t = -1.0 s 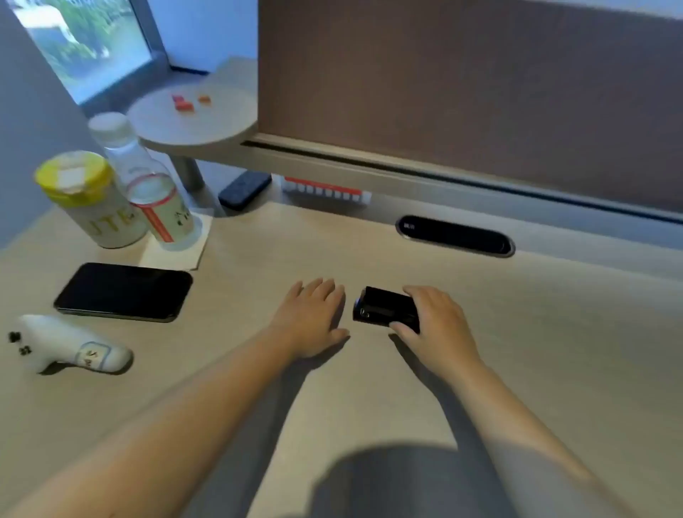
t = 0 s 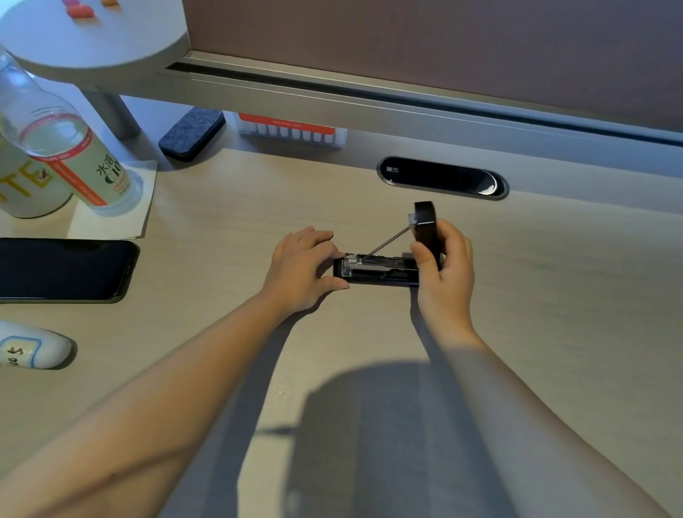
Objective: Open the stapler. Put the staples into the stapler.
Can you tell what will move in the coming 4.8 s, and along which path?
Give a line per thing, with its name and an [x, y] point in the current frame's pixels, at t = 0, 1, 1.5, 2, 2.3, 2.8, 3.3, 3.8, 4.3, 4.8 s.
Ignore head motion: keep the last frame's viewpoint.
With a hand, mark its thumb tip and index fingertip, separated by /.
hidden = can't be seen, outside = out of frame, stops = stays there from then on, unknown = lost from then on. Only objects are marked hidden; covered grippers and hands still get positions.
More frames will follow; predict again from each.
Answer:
black stapler: [393, 265] [378, 263] [424, 285] [446, 315] [457, 354] [455, 414] [441, 467] [438, 471] [436, 467] [447, 466]
silver strip of staples: hidden hidden [520, 453] [520, 453] [520, 453] [469, 492] [407, 475] [405, 472] [394, 454] [381, 433]
left hand: [347, 283]/[337, 256] [347, 280]/[340, 255] [355, 303]/[347, 278] [378, 329]/[369, 305] [385, 366]/[373, 335] [383, 428]/[372, 391] [376, 474]/[374, 429] [378, 477]/[374, 434] [377, 475]/[375, 433] [360, 467]/[357, 424]
right hand: [411, 241]/[417, 215] [380, 248]/[383, 224] [504, 264]/[489, 253] [489, 360]/[521, 327] [492, 444]/[532, 408] [481, 496]/[476, 471] [418, 482]/[415, 451] [417, 485]/[419, 451] [409, 496]/[396, 460] [455, 482]/[510, 438]

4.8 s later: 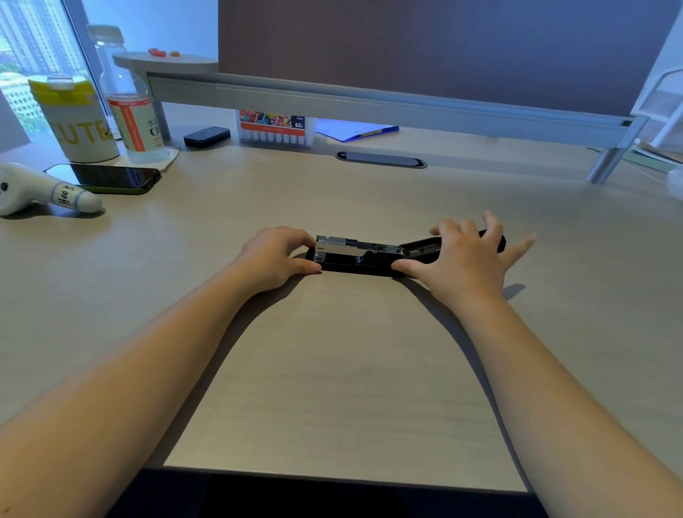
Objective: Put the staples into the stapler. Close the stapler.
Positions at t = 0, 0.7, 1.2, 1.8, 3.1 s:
black stapler: [390, 258] [385, 252] [350, 247] [358, 248] [360, 187]
left hand: [321, 262]/[320, 244] [322, 263]/[319, 247] [323, 262]/[318, 245] [333, 223]/[324, 253] [336, 192]/[328, 187]
right hand: [394, 257]/[432, 234] [409, 209]/[424, 192] [339, 243]/[335, 212] [371, 265]/[378, 235] [377, 198]/[387, 193]

